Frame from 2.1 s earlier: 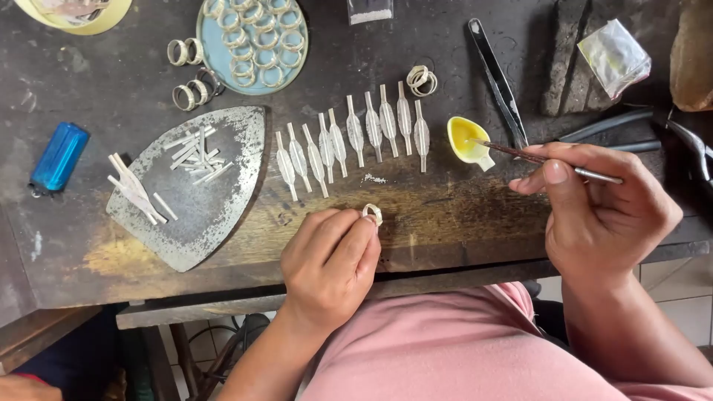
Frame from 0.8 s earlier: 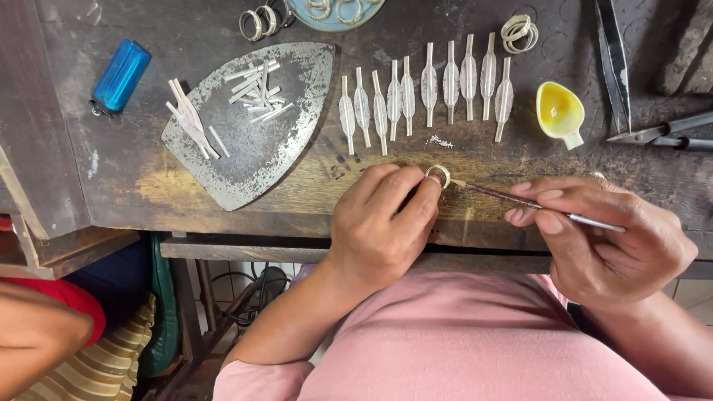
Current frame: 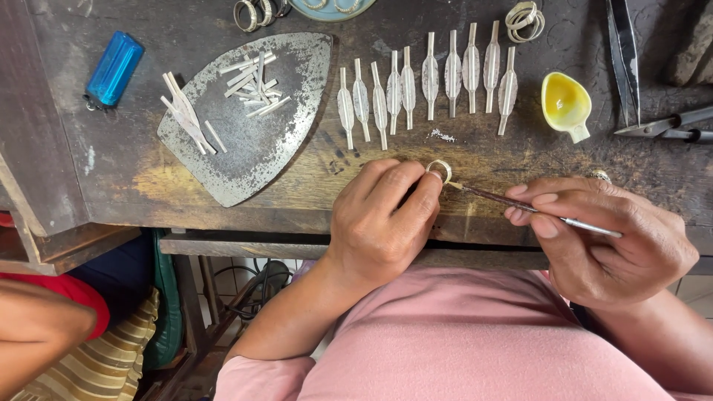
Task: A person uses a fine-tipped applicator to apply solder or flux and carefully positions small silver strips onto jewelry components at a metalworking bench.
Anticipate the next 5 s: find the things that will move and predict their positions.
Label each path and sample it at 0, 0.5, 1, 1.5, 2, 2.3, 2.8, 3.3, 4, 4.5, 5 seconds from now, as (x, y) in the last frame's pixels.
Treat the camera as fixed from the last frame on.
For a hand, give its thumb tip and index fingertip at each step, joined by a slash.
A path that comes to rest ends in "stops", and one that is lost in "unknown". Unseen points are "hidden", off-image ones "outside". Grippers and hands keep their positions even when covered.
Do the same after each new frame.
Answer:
thin fine-tipped brush: (535, 209) (569, 181) (527, 146) (530, 150) (539, 175) stops
silver ring: (439, 172) (434, 171) (422, 169) (420, 173) (425, 181) stops
left hand: (432, 182)/(433, 176) (432, 176)/(432, 176) (423, 173)/(417, 176) (419, 173)/(417, 178) (427, 183)/(426, 188) stops
right hand: (535, 213)/(545, 207) (572, 182)/(565, 174) (533, 141)/(538, 138) (538, 144)/(538, 143) (563, 179)/(556, 167) (546, 179)/(540, 165) (546, 179)/(544, 162) (545, 180)/(547, 165) stops

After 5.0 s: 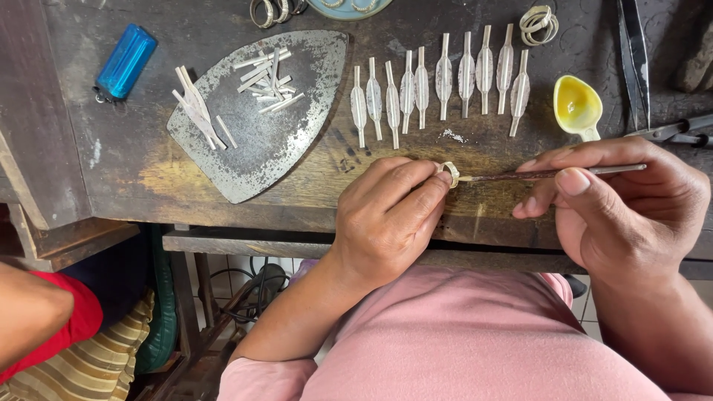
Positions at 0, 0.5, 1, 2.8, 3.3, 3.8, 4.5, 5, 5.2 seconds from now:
thin fine-tipped brush: (553, 173) (556, 174) (553, 176) (580, 169) (574, 139) (625, 185) (567, 175) stops
silver ring: (447, 175) (449, 176) (448, 176) (452, 185) (451, 193) (465, 205) (459, 178) stops
left hand: (448, 176)/(447, 180) (446, 178)/(447, 181) (447, 179)/(447, 182) (443, 191)/(444, 195) (449, 203)/(446, 199) (460, 214)/(460, 214) (457, 179)/(458, 182) stops
right hand: (564, 175)/(566, 166) (572, 178)/(574, 166) (566, 179)/(569, 170) (607, 175)/(597, 161) (597, 138)/(568, 143) (636, 183)/(637, 182) (591, 177)/(587, 165) (588, 179)/(589, 165) (587, 182)/(588, 167)

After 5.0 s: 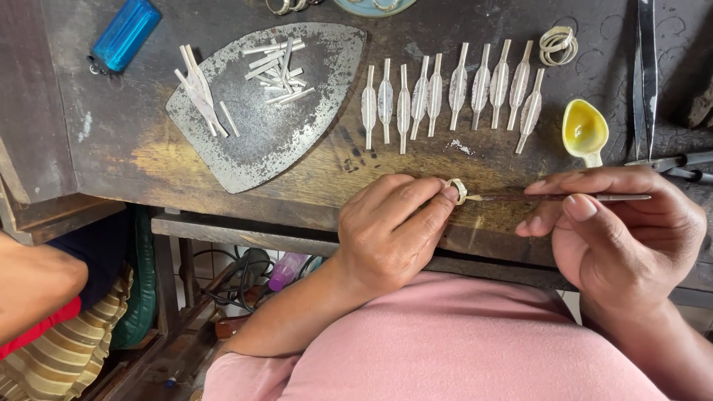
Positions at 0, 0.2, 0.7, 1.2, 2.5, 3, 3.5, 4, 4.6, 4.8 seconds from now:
thin fine-tipped brush: (558, 197) (556, 201) (558, 201) (555, 202) (577, 181) (555, 172) (558, 176) (579, 180) (552, 197) (551, 193)
right hand: (576, 204)/(578, 190) (575, 207)/(578, 192) (572, 207)/(577, 193) (570, 205)/(575, 194) (580, 176)/(576, 176) (562, 173)/(565, 173) (567, 176)/(568, 172) (594, 183)/(589, 176) (565, 201)/(562, 182) (563, 198)/(558, 179)

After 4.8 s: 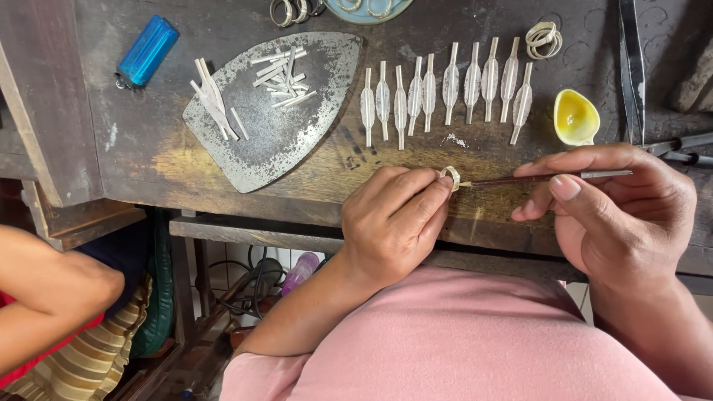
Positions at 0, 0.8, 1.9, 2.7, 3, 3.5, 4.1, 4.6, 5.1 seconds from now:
thin fine-tipped brush: (545, 178) (545, 182) (547, 184) (550, 180) (580, 165) (548, 156) (564, 172) (543, 183) (546, 183)
right hand: (556, 182)/(551, 165) (555, 186)/(555, 169) (560, 188)/(561, 168) (564, 185)/(563, 171) (591, 164)/(586, 160) (552, 155)/(559, 152) (579, 174)/(575, 163) (553, 188)/(556, 173) (558, 188)/(564, 174)

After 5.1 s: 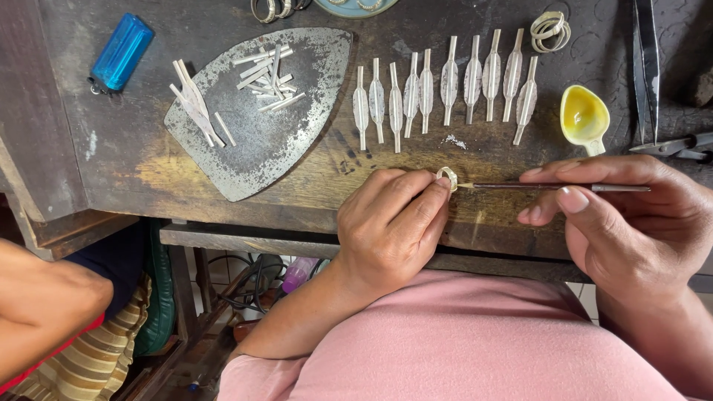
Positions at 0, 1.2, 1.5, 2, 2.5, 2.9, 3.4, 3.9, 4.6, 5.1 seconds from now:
thin fine-tipped brush: (554, 187) (698, 134) (686, 147) (557, 206) (547, 206) (546, 208) (559, 193) stops
right hand: (567, 193)/(573, 178) outside outside/(712, 143) (570, 207)/(548, 202) (554, 203)/(532, 216) (555, 207)/(544, 204) (578, 195)/(574, 186) stops

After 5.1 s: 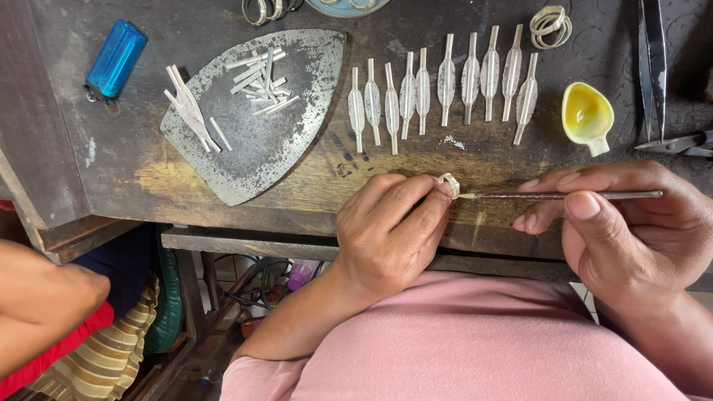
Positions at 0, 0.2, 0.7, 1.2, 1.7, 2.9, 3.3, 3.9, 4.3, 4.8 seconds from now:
thin fine-tipped brush: (560, 195) (560, 196) (574, 191) (570, 163) (570, 161) (556, 188) stops
right hand: (578, 197)/(576, 189) (577, 198)/(573, 191) (597, 193)/(592, 185) (578, 159)/(587, 156) (577, 158)/(579, 158) (573, 195)/(574, 177) stops

